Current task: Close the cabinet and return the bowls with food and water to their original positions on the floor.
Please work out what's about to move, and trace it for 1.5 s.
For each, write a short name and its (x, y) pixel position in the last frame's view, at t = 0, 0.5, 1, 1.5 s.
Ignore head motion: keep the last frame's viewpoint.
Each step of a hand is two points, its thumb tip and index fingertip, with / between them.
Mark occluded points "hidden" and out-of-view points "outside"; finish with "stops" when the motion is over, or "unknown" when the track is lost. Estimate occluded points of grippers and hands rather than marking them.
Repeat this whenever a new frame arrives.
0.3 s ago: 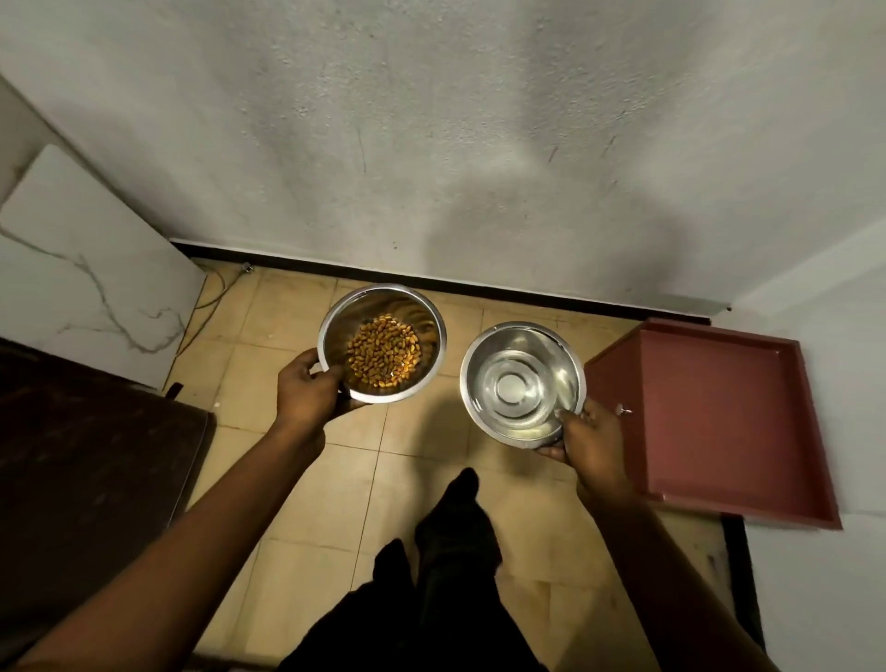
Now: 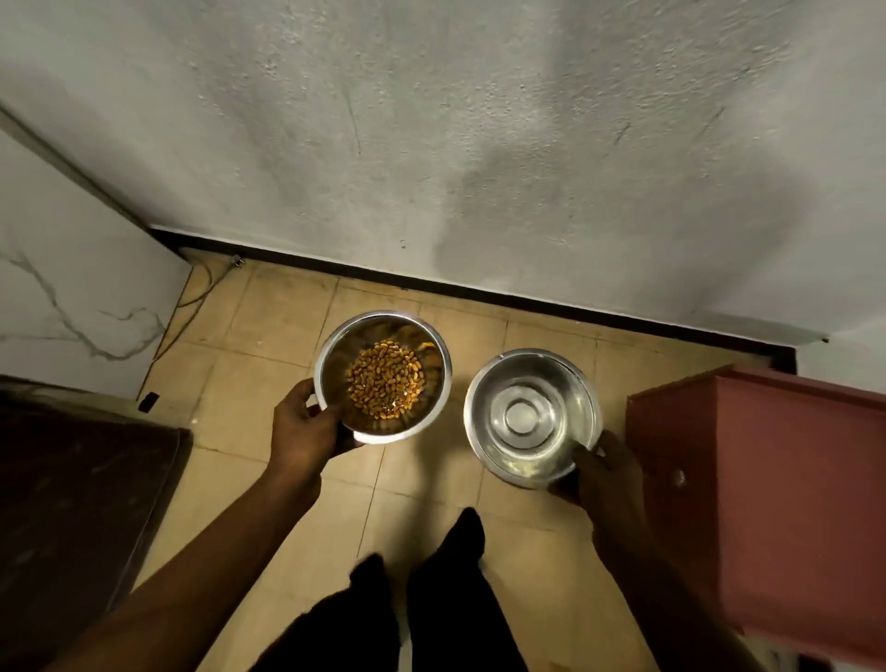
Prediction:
steel bowl of kibble: (382, 377) (401, 348) (411, 342) (410, 341)
steel bowl of water: (532, 417) (503, 370) (492, 356) (487, 355)
left hand: (351, 399)/(341, 374) (388, 364)/(379, 353) (403, 356)/(392, 349) (402, 354)/(391, 349)
right hand: (566, 442)/(562, 424) (520, 388)/(521, 375) (499, 373)/(505, 365) (495, 372)/(498, 368)

